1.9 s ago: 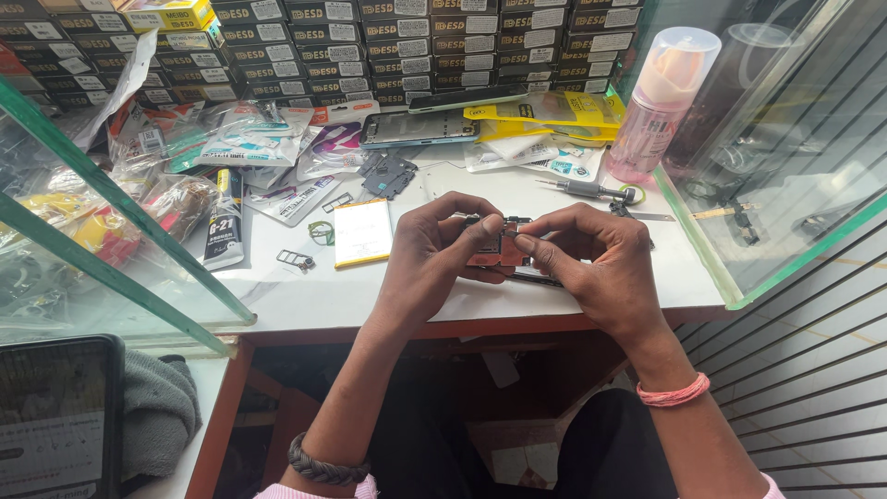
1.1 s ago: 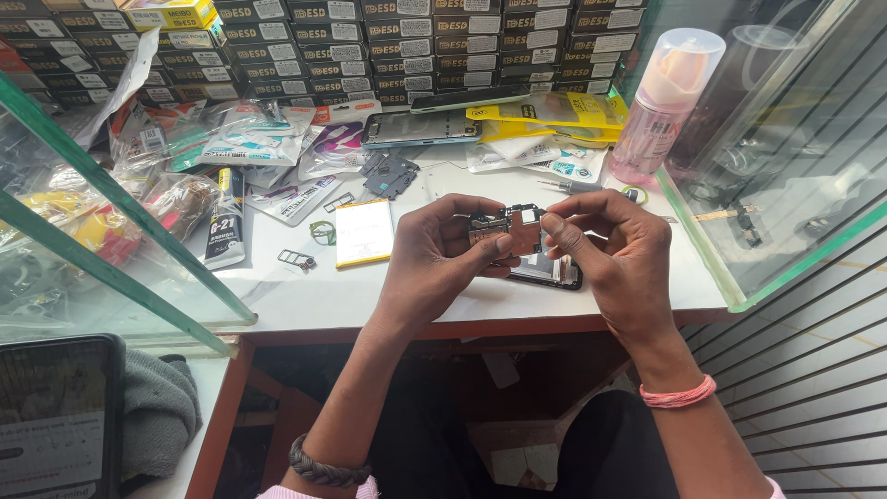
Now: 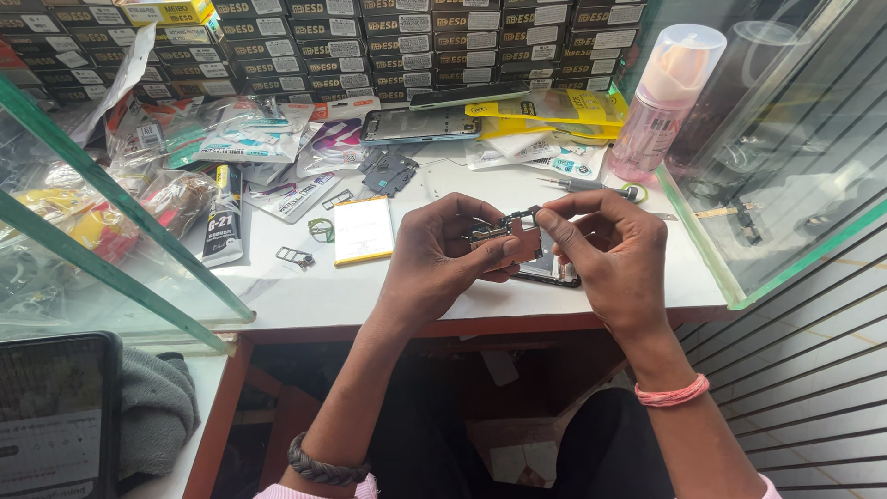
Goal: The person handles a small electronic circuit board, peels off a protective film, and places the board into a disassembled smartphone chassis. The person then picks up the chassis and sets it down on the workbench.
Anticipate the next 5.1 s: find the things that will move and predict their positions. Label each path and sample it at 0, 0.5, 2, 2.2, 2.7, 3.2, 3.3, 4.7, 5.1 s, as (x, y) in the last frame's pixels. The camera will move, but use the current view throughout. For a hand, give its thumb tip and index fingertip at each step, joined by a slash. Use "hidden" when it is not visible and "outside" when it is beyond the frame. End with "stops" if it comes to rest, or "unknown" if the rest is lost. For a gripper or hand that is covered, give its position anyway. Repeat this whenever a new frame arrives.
small circuit board with copper shield: (504, 236) (501, 234) (496, 209) (494, 218) (483, 210) (505, 209) (506, 209) (497, 213) (500, 215)
small thin metal blade tool: hidden hidden (540, 209) (538, 215) (532, 214) (519, 228) (521, 229) (530, 223) (532, 216)
left hand: (509, 239)/(501, 219) (510, 241)/(499, 212) (500, 220)/(495, 201) (498, 223)/(493, 214) (483, 220)/(469, 181) (486, 212)/(479, 192) (484, 216)/(487, 176) (474, 210)/(478, 196) (490, 216)/(477, 186)
right hand: (545, 219)/(551, 212) (543, 222)/(543, 213) (557, 216)/(552, 208) (551, 223)/(549, 212) (543, 225)/(544, 207) (532, 238)/(531, 221) (534, 237)/(533, 219) (540, 237)/(543, 221) (543, 230)/(543, 215)

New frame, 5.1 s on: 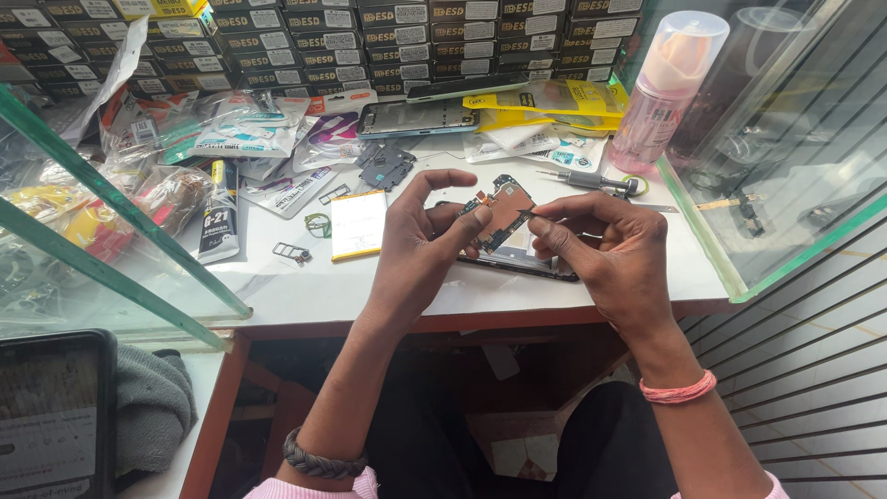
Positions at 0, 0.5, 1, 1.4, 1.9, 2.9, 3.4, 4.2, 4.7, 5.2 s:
small circuit board with copper shield: (496, 213) (493, 207) (495, 207) (503, 210) (502, 210) (504, 212) (501, 210) (508, 227) (518, 225) (516, 226)
small thin metal blade tool: (528, 213) (514, 234) (509, 247) (513, 248) (514, 249) (518, 229) (521, 219) hidden hidden hidden
left hand: (486, 214)/(472, 184) (489, 213)/(481, 185) (491, 214)/(483, 185) (495, 221)/(490, 189) (495, 221)/(489, 190) (492, 228)/(504, 216) (491, 208)/(506, 214) (499, 218)/(507, 178) (454, 182)/(474, 195) (441, 179)/(457, 225)
right hand: (539, 228)/(539, 213) (529, 248)/(529, 234) (522, 260)/(525, 250) (524, 259)/(524, 247) (522, 261)/(524, 249) (527, 242)/(531, 230) (534, 232)/(532, 220) (554, 211)/(546, 197) (551, 219)/(548, 198) (550, 221)/(550, 199)

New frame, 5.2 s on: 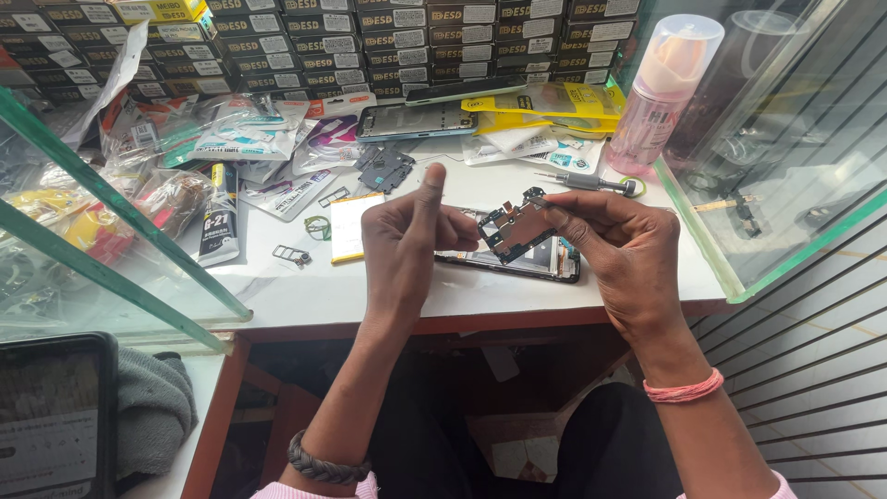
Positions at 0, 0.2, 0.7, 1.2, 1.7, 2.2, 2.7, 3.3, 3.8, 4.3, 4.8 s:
small circuit board with copper shield: (517, 226) (513, 233) (478, 216) (495, 224) stops
left hand: (442, 179)/(458, 225) (513, 236)/(501, 204) (492, 207)/(487, 174) (500, 225)/(484, 174) (493, 222)/(477, 179) (496, 222)/(482, 176) stops
right hand: (551, 221)/(551, 199) (549, 225)/(544, 206) (548, 224)/(535, 208) (544, 220)/(547, 212) (543, 220)/(539, 210) (544, 223)/(540, 213) (543, 222)/(541, 214) stops

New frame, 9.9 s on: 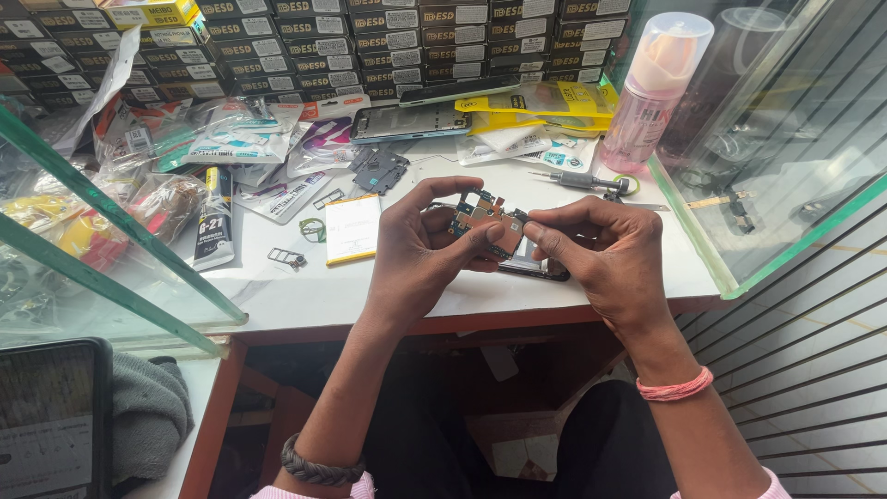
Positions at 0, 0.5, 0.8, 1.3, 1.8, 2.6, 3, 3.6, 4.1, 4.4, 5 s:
small thin metal blade tool: (524, 222) (523, 224) (528, 219) (516, 225) (517, 228) (519, 235) (511, 242) (517, 239) (517, 240) (528, 228) (521, 228)
left hand: (496, 226)/(478, 181) (498, 230)/(483, 185) (496, 229)/(482, 185) (478, 221)/(462, 189) (479, 216)/(468, 182) (474, 208)/(474, 176) stops
right hand: (532, 232)/(532, 218) (532, 232)/(532, 219) (538, 229)/(538, 215) (528, 239)/(530, 225) (528, 239)/(529, 228) (527, 245)/(529, 234) (522, 254)/(523, 240) (527, 250)/(528, 238) (527, 252)/(528, 238) (536, 238)/(541, 229) (532, 240)/(534, 230)

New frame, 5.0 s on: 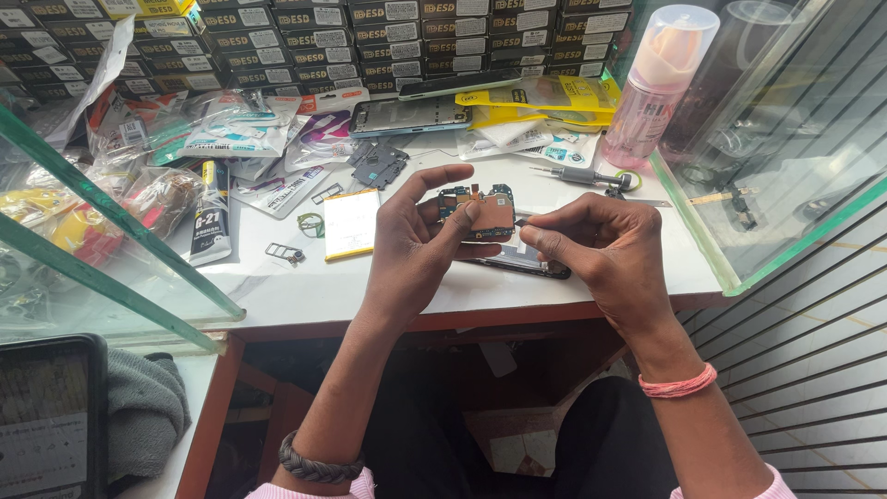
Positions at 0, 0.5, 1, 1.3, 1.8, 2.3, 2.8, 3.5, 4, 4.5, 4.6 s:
small circuit board with copper shield: (477, 215) (477, 219) (478, 219) (480, 223) (479, 223) (478, 220) (482, 225) (480, 224) (489, 232) (501, 250) (496, 254)
disassembled smartphone chassis: (507, 251) (507, 251) (507, 251) (507, 251) (507, 251) (507, 251) (507, 251) (515, 249) (501, 211) (495, 215) (495, 215)
small thin metal blade tool: (521, 223) (520, 227) (521, 227) (523, 224) (522, 224) (521, 230) (523, 228) (528, 213) (552, 213) stops
left hand: (472, 205)/(468, 170) (488, 218)/(474, 184) (490, 220)/(477, 182) (495, 224)/(478, 171) (495, 222)/(475, 167) (492, 220)/(473, 167) (497, 225)/(480, 170) (496, 222)/(476, 168) (503, 237)/(501, 204) (521, 252)/(513, 241) (518, 258)/(508, 245)
right hand: (532, 235)/(534, 224) (531, 238)/(531, 225) (533, 237)/(533, 228) (536, 233)/(533, 221) (534, 233)/(531, 220) (530, 237)/(532, 225) (535, 234)/(535, 223) (541, 225)/(540, 211) (562, 221)/(567, 211) stops

